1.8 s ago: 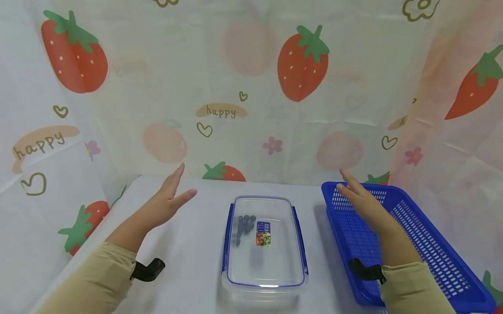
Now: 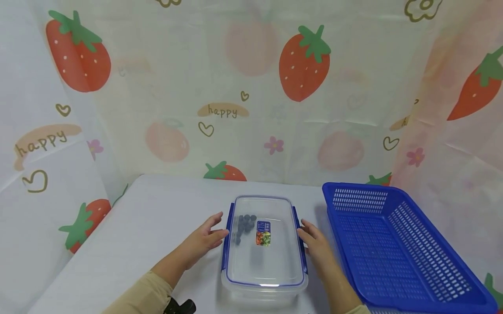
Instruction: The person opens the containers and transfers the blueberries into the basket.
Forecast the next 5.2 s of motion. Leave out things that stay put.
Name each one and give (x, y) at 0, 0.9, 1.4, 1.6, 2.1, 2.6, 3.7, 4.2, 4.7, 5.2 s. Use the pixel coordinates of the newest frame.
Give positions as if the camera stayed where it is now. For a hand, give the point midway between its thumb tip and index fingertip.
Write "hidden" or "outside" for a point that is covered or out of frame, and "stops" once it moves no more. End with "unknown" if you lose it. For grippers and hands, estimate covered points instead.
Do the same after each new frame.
left hand: (226, 217) (226, 218) (223, 218) (222, 219) (222, 218) (221, 218) (219, 220) (219, 224) (219, 228) (213, 215)

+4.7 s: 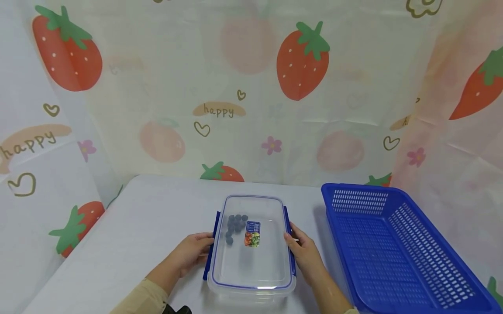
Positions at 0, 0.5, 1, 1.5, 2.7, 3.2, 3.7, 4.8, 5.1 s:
left hand: (216, 231) (209, 217) (220, 226) stops
right hand: (281, 222) (281, 222) (281, 222) (281, 223) (287, 231) stops

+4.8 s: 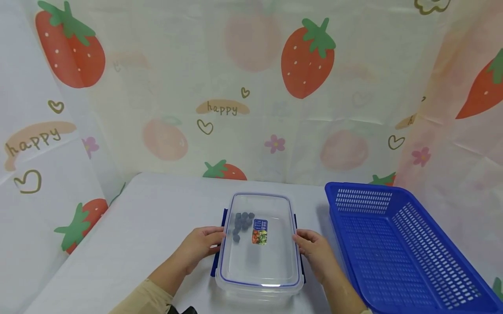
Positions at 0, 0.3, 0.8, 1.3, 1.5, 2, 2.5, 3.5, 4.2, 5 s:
clear plastic lid with blue rim and label: (260, 237) (260, 237) (261, 237) (262, 236) (263, 236) (264, 234) (266, 233) (271, 231) (271, 227) (235, 211)
left hand: (227, 226) (226, 226) (227, 226) (230, 226) (230, 226) (232, 225) (232, 225) (236, 225) (236, 225) (201, 213)
right hand: (287, 228) (288, 229) (286, 229) (287, 228) (287, 228) (288, 227) (290, 224) (295, 222) (300, 218) (269, 210)

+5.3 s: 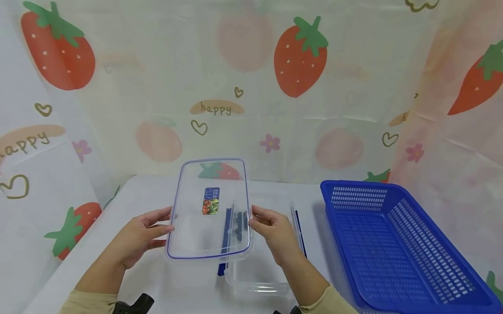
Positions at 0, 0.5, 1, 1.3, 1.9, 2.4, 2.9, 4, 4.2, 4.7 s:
clear plastic lid with blue rim and label: (211, 208) (186, 213) (166, 224) (161, 231) (162, 242) (163, 244) stops
left hand: (178, 213) (154, 219) (136, 231) (132, 237) (136, 244) (140, 244) (139, 245) (136, 230) (140, 225) (152, 207)
right hand: (247, 210) (222, 216) (202, 227) (198, 233) (194, 246) (192, 250) (191, 254) (190, 227) (193, 221) (215, 196)

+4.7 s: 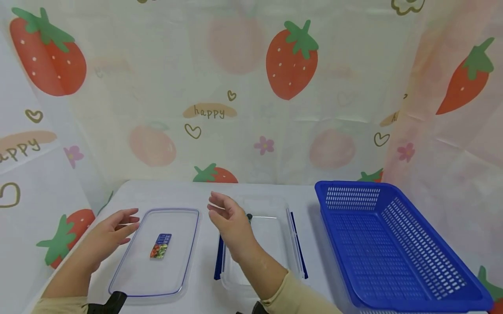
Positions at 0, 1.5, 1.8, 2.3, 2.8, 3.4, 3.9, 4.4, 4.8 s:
left hand: (146, 212) (228, 233) (238, 244) (240, 250) (240, 249) (240, 250) (239, 253) stops
right hand: (209, 199) (274, 187) (272, 189) (269, 191) (258, 189) (244, 193) (234, 202) (232, 215) (232, 228)

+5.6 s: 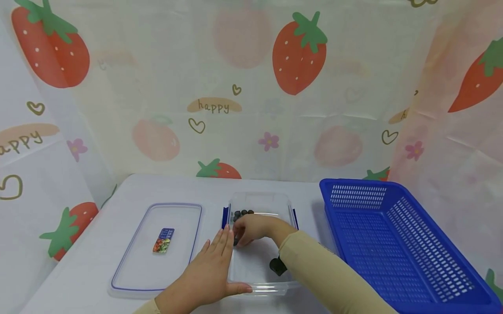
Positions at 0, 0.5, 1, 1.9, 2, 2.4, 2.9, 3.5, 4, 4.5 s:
blueberry: (237, 240) (235, 236) (236, 220) (298, 175) (306, 175) (333, 179) (341, 192) (343, 202) (359, 207) (376, 212)
right hand: (235, 237) (232, 239) (236, 217) (291, 175) (298, 174) (323, 178) (332, 192) (333, 200) (334, 196) (334, 184)

